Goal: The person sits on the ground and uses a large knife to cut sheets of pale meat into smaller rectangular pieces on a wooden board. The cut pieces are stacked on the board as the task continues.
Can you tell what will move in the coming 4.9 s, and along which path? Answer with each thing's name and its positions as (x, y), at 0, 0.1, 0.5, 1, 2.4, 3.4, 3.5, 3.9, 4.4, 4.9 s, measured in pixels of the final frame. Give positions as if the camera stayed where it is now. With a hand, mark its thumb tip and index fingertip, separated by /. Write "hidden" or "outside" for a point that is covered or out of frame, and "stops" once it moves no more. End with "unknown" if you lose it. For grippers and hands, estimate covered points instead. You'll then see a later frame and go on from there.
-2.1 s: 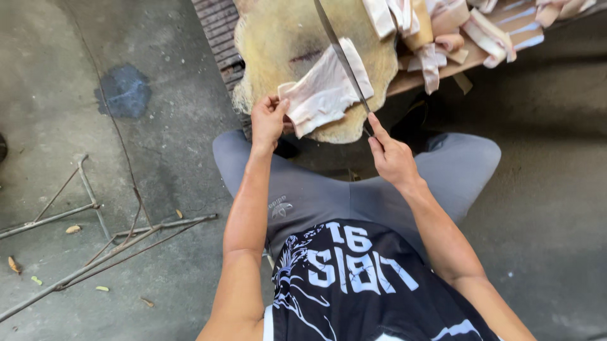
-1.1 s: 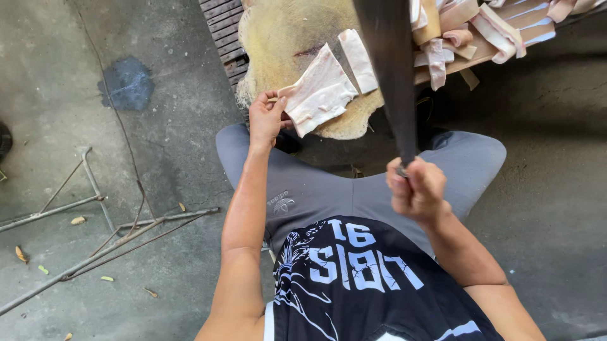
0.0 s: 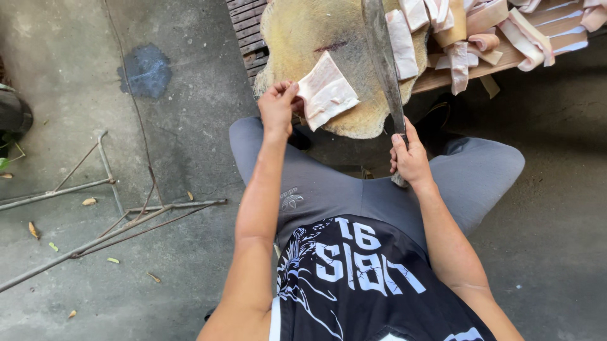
large machete knife: (386, 71) (381, 72) (368, 68) (351, 67) (378, 75) (336, 96) (347, 88) (342, 84) (364, 90) (335, 93)
pale pink meat sheet: (325, 92) (323, 92) (323, 82) (329, 83) (322, 88) (307, 95) (312, 97) (313, 89) (326, 85) (305, 99)
left hand: (294, 85)/(291, 85) (291, 91)/(288, 92) (295, 82)/(294, 75) (303, 80)/(304, 74) (299, 81)/(299, 77) (294, 87)/(289, 76) (290, 88)/(290, 84) (318, 94)/(312, 93) (329, 86)/(323, 79) (304, 101)/(306, 112)
right hand: (393, 137)/(400, 115) (392, 138)/(398, 115) (391, 149)/(397, 121) (379, 157)/(386, 128) (379, 164)/(392, 144) (374, 166)/(375, 141) (375, 161)/(378, 136) (371, 165)/(376, 136) (385, 165)/(391, 136) (372, 173)/(373, 144)

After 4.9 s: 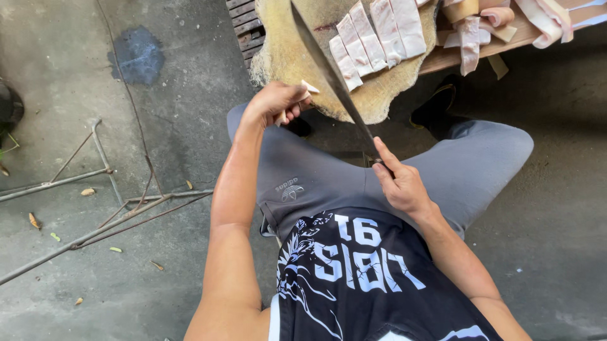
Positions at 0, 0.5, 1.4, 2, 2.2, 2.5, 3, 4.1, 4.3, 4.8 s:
large machete knife: (337, 83) (313, 93) (306, 74) (307, 94) (306, 88) (314, 75) (453, 53) (561, 28) (546, 30) (534, 29)
pale pink meat sheet: (305, 90) (299, 95) (305, 95) (308, 105) (313, 102) (315, 100) (360, 39) hidden hidden hidden
bunch of pale meat strips: (357, 46) (357, 46) (357, 46) (357, 46) (357, 46) (357, 46) (401, 38) outside outside outside
left hand: (304, 92)/(306, 104) (295, 97)/(293, 108) (301, 101)/(309, 109) (303, 107)/(309, 115) (313, 107)/(311, 114) (320, 111)/(319, 109) (395, 33)/(351, 23) unknown
right hand: (376, 169)/(377, 138) (358, 159)/(355, 132) (347, 150)/(344, 126) (355, 161)/(347, 140) (354, 160)/(346, 137) (355, 147)/(354, 121) (447, 127)/(458, 99) (511, 123)/(526, 100) (509, 122)/(522, 99) (498, 121)/(513, 99)

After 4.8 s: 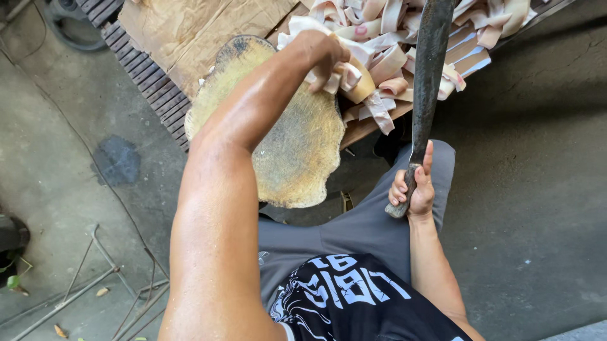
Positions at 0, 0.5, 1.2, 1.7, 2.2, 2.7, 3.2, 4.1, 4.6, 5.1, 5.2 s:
large machete knife: (427, 85) (433, 89) (442, 96) (367, 107) (293, 115) (275, 127) (295, 138) (274, 135) (287, 144) (308, 111) (302, 123)
thick white meat sheet: hidden hidden (346, 43) (263, 138) (273, 138) (277, 144) (279, 154) (273, 148) (277, 159) (278, 148) (276, 149)
long thick meat strip: hidden hidden hidden hidden hidden hidden hidden (268, 170) (268, 170) (304, 103) (309, 106)
long thick meat strip: hidden hidden hidden hidden hidden hidden hidden hidden (294, 138) (272, 147) (261, 162)
left hand: (312, 93)/(343, 66) (349, 55)/(357, 38) (328, 22)/(329, 11) (238, 175)/(233, 164) (246, 151)/(242, 143) (244, 153)/(238, 145) (243, 160)/(238, 152) (245, 150)/(242, 145) (242, 151)/(242, 147) (272, 163)/(268, 157) (267, 174)/(270, 172)
right hand: (423, 168)/(432, 143) (428, 166)/(437, 140) (433, 169)/(444, 143) (390, 176)/(395, 148) (343, 189)/(339, 161) (332, 207)/(326, 175) (334, 189)/(325, 168) (330, 203)/(321, 176) (334, 191)/(323, 171) (345, 171)/(343, 142) (345, 193)/(342, 167)

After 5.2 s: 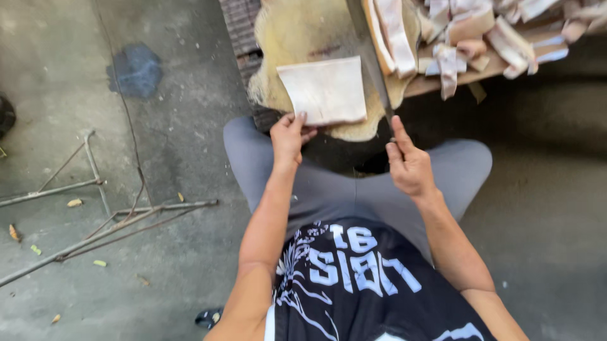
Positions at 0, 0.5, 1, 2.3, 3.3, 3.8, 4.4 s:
large machete knife: (372, 62) (414, 74) (360, 71) (345, 61) (367, 84) (391, 71) (515, 57)
thick white meat sheet: (324, 91) (327, 89) (318, 96) (317, 96) (311, 98) (321, 90) hidden
long thick meat strip: (395, 33) (395, 33) (395, 33) (395, 33) (395, 33) (395, 33) (418, 35)
long thick meat strip: (377, 36) (377, 36) (377, 36) (377, 36) (377, 36) outside outside
left hand: (305, 116)/(307, 116) (306, 122)/(307, 118) (307, 124)/(306, 121) (295, 92)/(298, 95) (268, 103)/(267, 93) (307, 110)/(336, 81) (406, 66)/(422, 61)
right hand: (389, 147)/(396, 119) (408, 174)/(430, 151) (385, 139)/(387, 112) (372, 139)/(374, 114) (370, 175)/(370, 169) (401, 156)/(412, 124) (499, 137)/(515, 113)

